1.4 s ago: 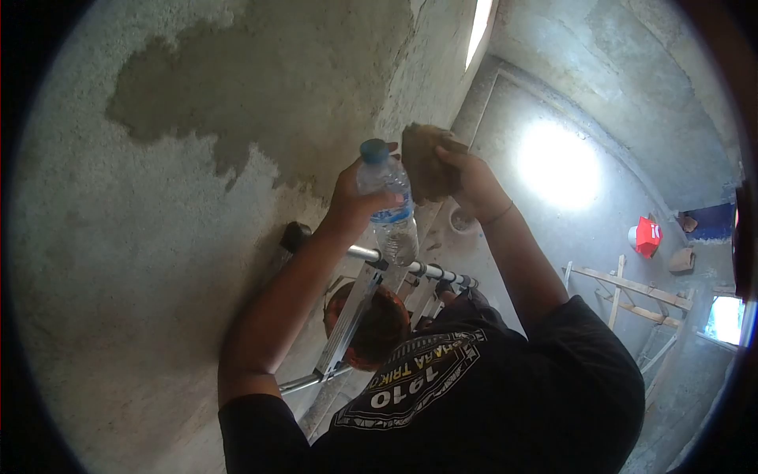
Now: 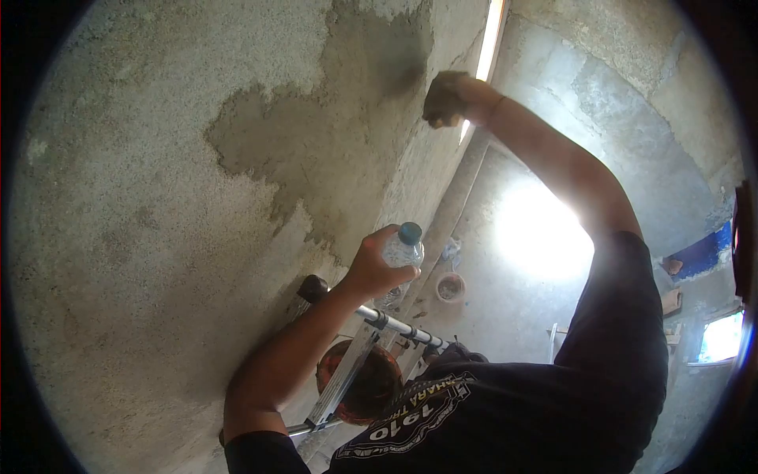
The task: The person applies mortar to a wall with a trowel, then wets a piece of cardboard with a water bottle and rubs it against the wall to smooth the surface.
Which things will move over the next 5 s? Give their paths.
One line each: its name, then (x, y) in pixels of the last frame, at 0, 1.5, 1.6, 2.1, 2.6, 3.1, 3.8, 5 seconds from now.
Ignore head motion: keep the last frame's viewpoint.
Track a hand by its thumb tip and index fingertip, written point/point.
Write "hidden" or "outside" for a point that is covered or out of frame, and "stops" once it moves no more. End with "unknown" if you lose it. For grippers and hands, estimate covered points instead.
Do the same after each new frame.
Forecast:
clear plastic water bottle with blue cap: (399, 263) (398, 275) (398, 277) (406, 282) (400, 284) (405, 285) (409, 283) (399, 269)
crumpled brown cardboard piece: (443, 98) (422, 319) (397, 347) (367, 391) hidden hidden hidden (436, 339)
left hand: (415, 270)/(411, 241) (415, 275)/(400, 242) (417, 278)/(404, 250) (433, 273)/(417, 252) (421, 280)/(406, 261) (435, 291)/(422, 271) (434, 290)/(421, 275) (418, 250)/(399, 231)
right hand: (442, 75)/(431, 73) (427, 318)/(421, 308) (402, 347)/(396, 343) (375, 393)/(377, 392) (357, 385)/(349, 377) (350, 382)/(345, 372) (352, 383)/(349, 379) (447, 337)/(430, 323)

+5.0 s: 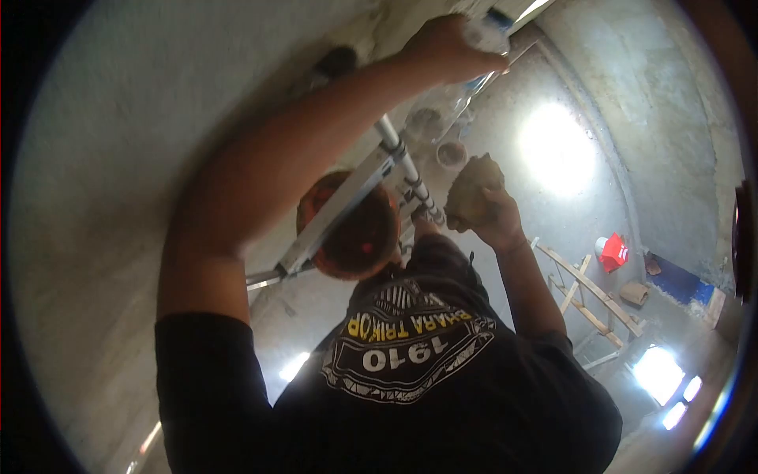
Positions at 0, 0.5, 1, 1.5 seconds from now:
crumpled brown cardboard piece: (471, 192) (583, 35) hidden hidden
left hand: (498, 69)/(472, 44) (495, 75)/(465, 43) (495, 83)/(469, 55) (493, 84)/(470, 59)
right hand: (489, 194)/(467, 170) (611, 39)/(591, 19) unknown

